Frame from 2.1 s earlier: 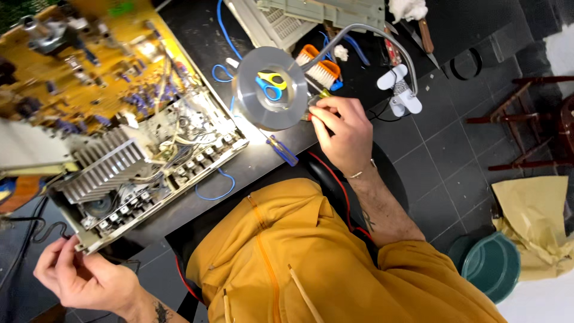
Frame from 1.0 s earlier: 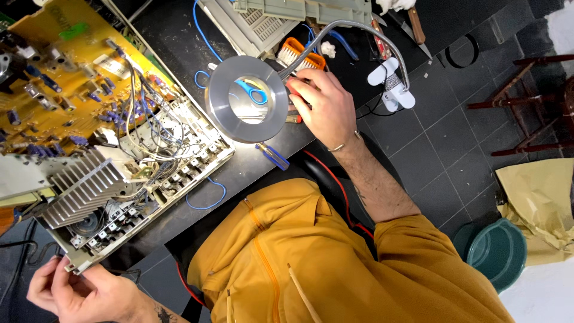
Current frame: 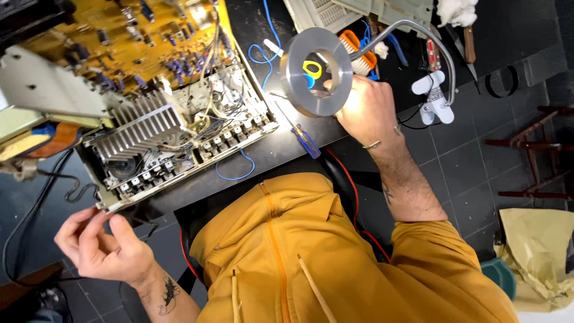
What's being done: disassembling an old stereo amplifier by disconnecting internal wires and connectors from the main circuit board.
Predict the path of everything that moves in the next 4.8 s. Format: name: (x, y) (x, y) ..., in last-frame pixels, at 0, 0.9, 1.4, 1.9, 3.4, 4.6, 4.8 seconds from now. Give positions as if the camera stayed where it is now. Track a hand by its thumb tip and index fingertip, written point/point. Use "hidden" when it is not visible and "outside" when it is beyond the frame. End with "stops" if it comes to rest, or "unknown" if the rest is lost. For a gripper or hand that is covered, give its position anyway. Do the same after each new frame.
opened stereo amplifier: (152, 112) (164, 122) (164, 122) (164, 122) (156, 128) (162, 124) (160, 124)
small metal pliers: hidden (316, 124) (198, 187) (167, 181) (166, 175) (188, 178) (182, 177)
left hand: (108, 213)/(112, 210) (180, 243)/(182, 237) (185, 228)/(163, 226) (134, 193)/(118, 193) (105, 199)/(108, 195) (131, 192)/(125, 189) (131, 191)/(125, 188)
right hand: (330, 95)/(326, 91) (333, 133)/(328, 125) (226, 191)/(209, 183) (192, 181)/(173, 174) (169, 179)/(161, 175) (175, 172)/(177, 173) (167, 170)/(166, 171)

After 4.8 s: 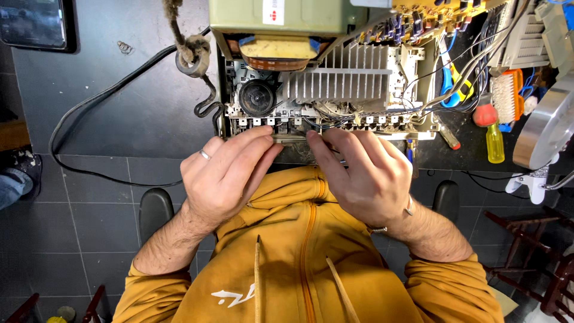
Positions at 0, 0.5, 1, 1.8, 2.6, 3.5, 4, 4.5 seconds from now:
small metal pliers: (339, 156) (335, 156) (334, 144) (327, 146) hidden hidden (332, 154) (328, 153)
left hand: (272, 141)/(272, 137) (272, 140)/(272, 138) (275, 142)/(267, 139) (275, 146)/(269, 141) (272, 147)/(268, 144) (284, 132)/(282, 129) stops
right hand: (321, 138)/(316, 138) (325, 140)/(311, 135) (316, 133)/(310, 130) (325, 141)/(301, 123) (313, 132)/(303, 130) (321, 133)/(310, 128) (322, 137)/(306, 127) (325, 139)/(304, 125)

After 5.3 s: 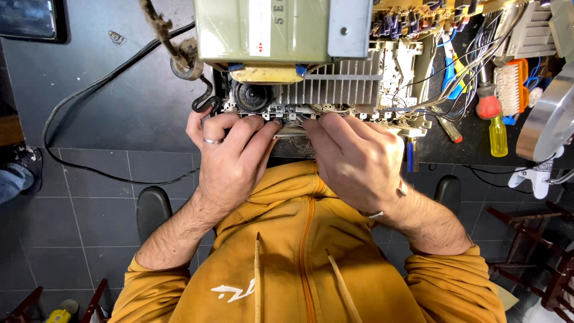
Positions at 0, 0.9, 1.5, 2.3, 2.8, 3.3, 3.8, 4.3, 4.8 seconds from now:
small metal pliers: hidden (327, 151) hidden hidden (346, 146) hidden hidden hidden hidden
right hand: (317, 121)/(310, 126) (317, 127)/(304, 125) (311, 117)/(310, 135) (311, 128)/(309, 130) (322, 125)/(331, 135) (323, 122)/(320, 130) (326, 123)/(330, 139) (327, 122)/(336, 150) (338, 120)/(336, 148)

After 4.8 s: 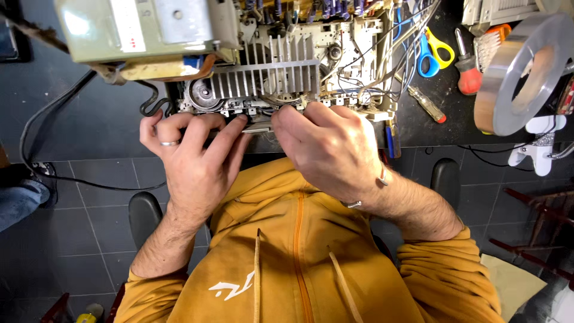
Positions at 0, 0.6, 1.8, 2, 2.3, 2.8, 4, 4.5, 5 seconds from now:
left hand: (248, 127)/(241, 121) (258, 113)/(218, 130) (227, 126)/(241, 116) (228, 123)/(243, 117) (234, 128)/(228, 126) (231, 118)/(247, 110) (239, 129)/(247, 118) (238, 128)/(248, 117) (240, 135)/(234, 122)
right hand: (293, 111)/(297, 139) (293, 113)/(280, 118) (281, 112)/(285, 125) (285, 113)/(278, 119) (278, 112)/(286, 127) (282, 113)/(280, 122) (278, 111)/(278, 121) stops

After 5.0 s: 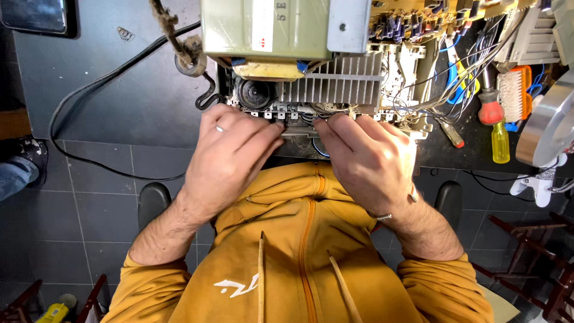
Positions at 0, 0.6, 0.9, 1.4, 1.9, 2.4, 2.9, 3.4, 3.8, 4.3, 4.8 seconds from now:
small metal pliers: hidden (359, 150) (332, 143) hidden hidden hidden hidden hidden hidden hidden hidden
left hand: (283, 137)/(279, 124) (270, 139)/(256, 130) (268, 138)/(253, 128) stops
right hand: (322, 119)/(321, 127) (335, 128)/(330, 142) (301, 123)/(318, 132) (294, 113)/(311, 128) (294, 112)/(311, 130) (295, 113)/(302, 123) (296, 113)/(306, 124) (299, 118)/(313, 133) (303, 114)/(309, 128) (303, 119)/(305, 124) (294, 122)/(310, 131)

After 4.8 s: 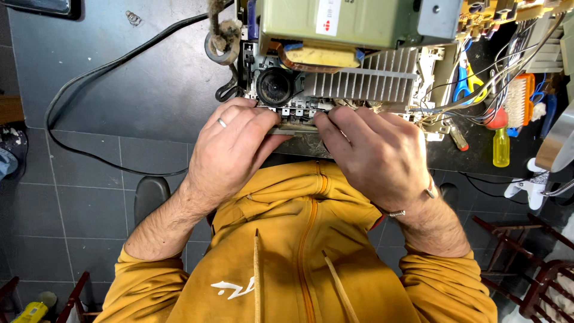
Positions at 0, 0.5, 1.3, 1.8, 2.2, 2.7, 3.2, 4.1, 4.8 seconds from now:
right hand: (315, 117)/(331, 127) (319, 131)/(339, 138) (312, 112)/(322, 128) (323, 118)/(316, 125) (321, 120)/(316, 126) (317, 131)/(324, 141) (315, 124)/(329, 132) (308, 119)/(331, 142) (304, 120)/(330, 132)

